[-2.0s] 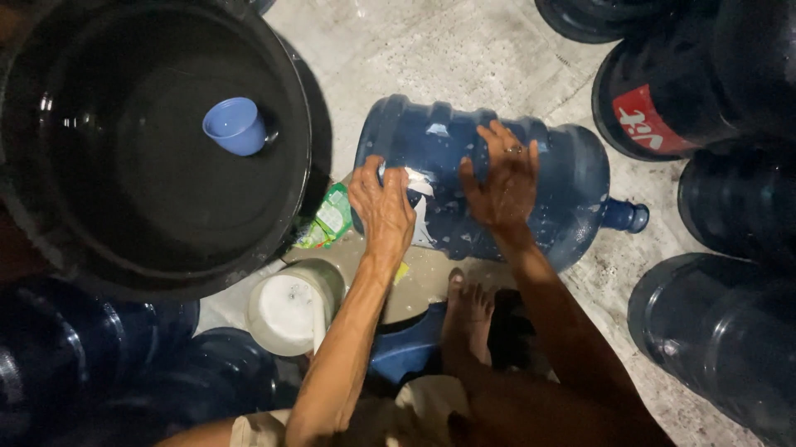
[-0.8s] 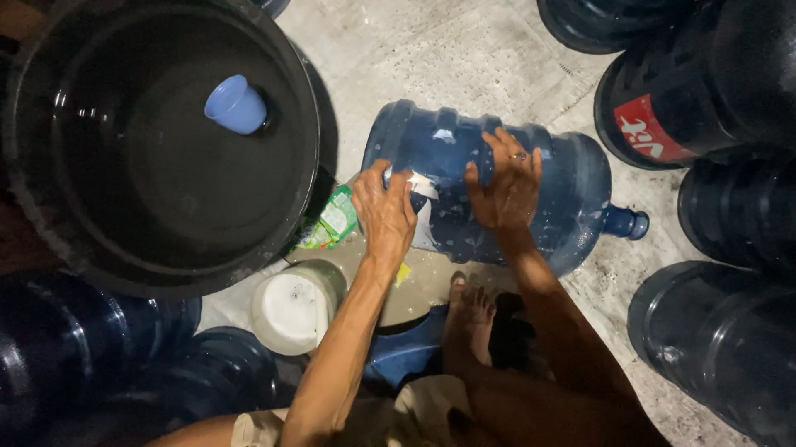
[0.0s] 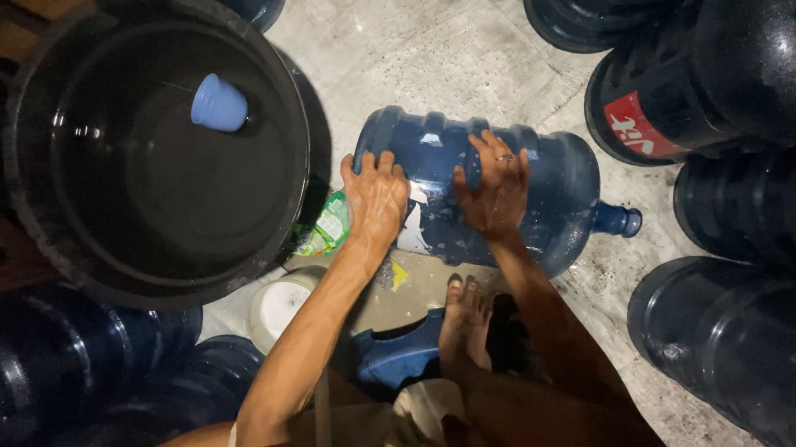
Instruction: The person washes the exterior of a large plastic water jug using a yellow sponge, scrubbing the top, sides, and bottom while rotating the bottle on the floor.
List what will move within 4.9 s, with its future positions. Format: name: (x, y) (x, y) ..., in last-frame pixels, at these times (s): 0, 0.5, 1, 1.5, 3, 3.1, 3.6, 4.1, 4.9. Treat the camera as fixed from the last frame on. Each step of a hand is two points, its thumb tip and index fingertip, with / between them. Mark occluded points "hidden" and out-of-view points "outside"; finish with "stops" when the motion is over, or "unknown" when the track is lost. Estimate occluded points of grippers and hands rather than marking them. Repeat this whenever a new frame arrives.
left hand: (397, 178)/(395, 181) (403, 198)/(395, 191) (397, 185)/(395, 182) (389, 193)/(392, 190) (370, 238)/(370, 240) (387, 223)/(390, 214) (414, 198)/(420, 183) (414, 199)/(418, 184) (417, 197)/(403, 171)
right hand: (455, 166)/(475, 137) (456, 164)/(472, 136) (456, 163)/(472, 136) (461, 163)/(473, 141) (462, 148)/(473, 124) stops

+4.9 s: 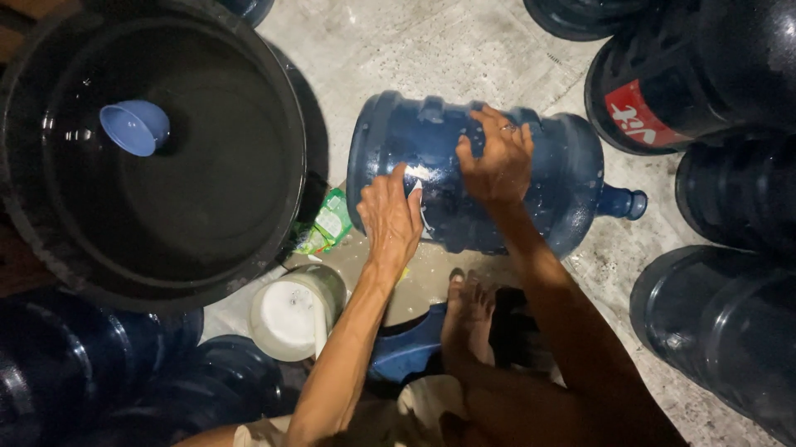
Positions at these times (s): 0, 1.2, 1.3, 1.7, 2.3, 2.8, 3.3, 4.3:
left hand: (416, 193)/(400, 167) (407, 177)/(405, 171) (407, 172)/(407, 173) (410, 186)/(407, 174) (388, 181)/(397, 181) (406, 177)/(408, 179) (403, 178)/(403, 175) (397, 185)/(400, 180)

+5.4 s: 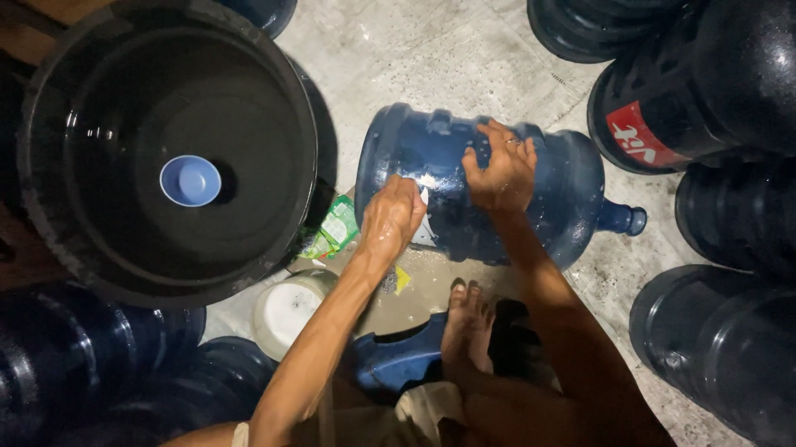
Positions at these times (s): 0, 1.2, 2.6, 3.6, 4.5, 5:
left hand: (412, 197)/(412, 201) (395, 192)/(396, 191) (402, 194)/(396, 193) (410, 193)/(414, 189) (412, 190)/(411, 189) (335, 275)/(349, 272)
right hand: (467, 154)/(480, 131) (468, 156)/(479, 133) (470, 154)/(480, 131) (469, 153)/(480, 130) (470, 152)/(481, 130) (472, 126)/(482, 112)

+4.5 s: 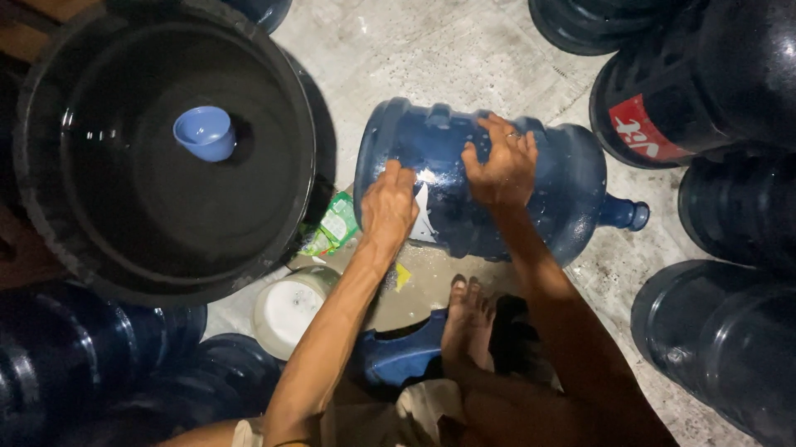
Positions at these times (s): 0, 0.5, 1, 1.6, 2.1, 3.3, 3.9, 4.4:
left hand: (410, 188)/(409, 187) (333, 274)/(347, 271) (292, 304)/(305, 307) (407, 181)/(404, 172) (427, 173)/(427, 154) (398, 180)/(397, 181) (409, 203)/(407, 210) (341, 244)/(341, 245)
right hand: (469, 150)/(480, 127) (471, 123)/(481, 109) (472, 116)/(481, 105) stops

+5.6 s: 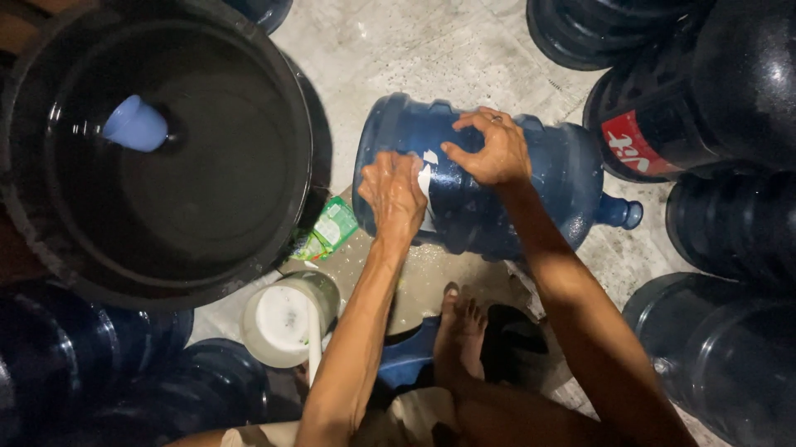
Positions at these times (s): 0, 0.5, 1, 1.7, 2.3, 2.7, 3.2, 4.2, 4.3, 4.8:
blue water jug with torn white label: (481, 179) (481, 175) (481, 168) (480, 168) (489, 168) (489, 175) (487, 162) (494, 172) (487, 156) (489, 171)
yellow sponge with steel scourer: (388, 280) (388, 280) (388, 280) (386, 262) (294, 313) (366, 247) (455, 116) (425, 162) (416, 99) (440, 189)
left hand: (415, 166)/(416, 169) (383, 193)/(394, 200) (311, 296)/(307, 298) (392, 272)/(378, 260) (303, 296)/(284, 305) (365, 259)/(359, 227) (470, 148)/(471, 119) (450, 169)/(444, 144) (439, 122)/(431, 103) (456, 196)/(459, 167)
right hand: (443, 147)/(456, 128) (469, 118)/(466, 124) (499, 94)/(491, 99) (497, 103)/(482, 100) (522, 87)/(516, 72) (503, 109)/(490, 101) (482, 111)/(486, 98) (484, 106)/(487, 100) (482, 100)/(489, 91) (480, 95)/(482, 93)

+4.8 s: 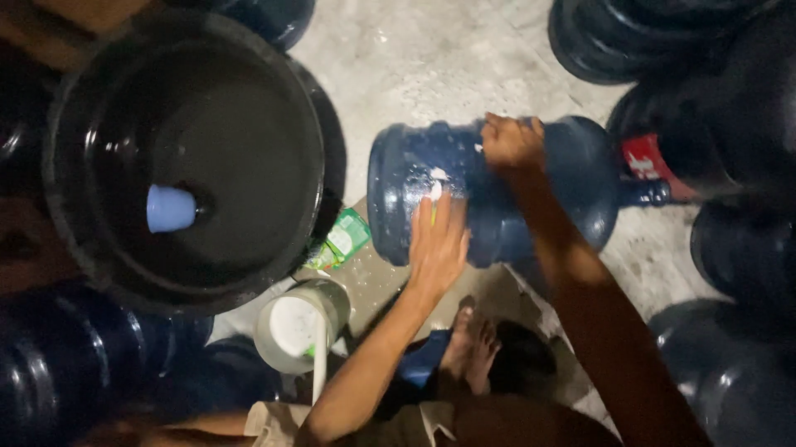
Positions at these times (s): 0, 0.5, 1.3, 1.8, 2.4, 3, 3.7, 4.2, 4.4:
yellow sponge with steel scourer: (438, 217) (408, 253) (362, 182) (361, 260) (314, 321) stops
left hand: (458, 219)/(461, 191) (433, 256)/(436, 233) (380, 182)/(360, 160) (370, 257)/(354, 240) (454, 251)/(445, 245) (457, 245)/(454, 248) (430, 234)/(429, 243) (392, 207)/(391, 214) (364, 197)/(366, 201)

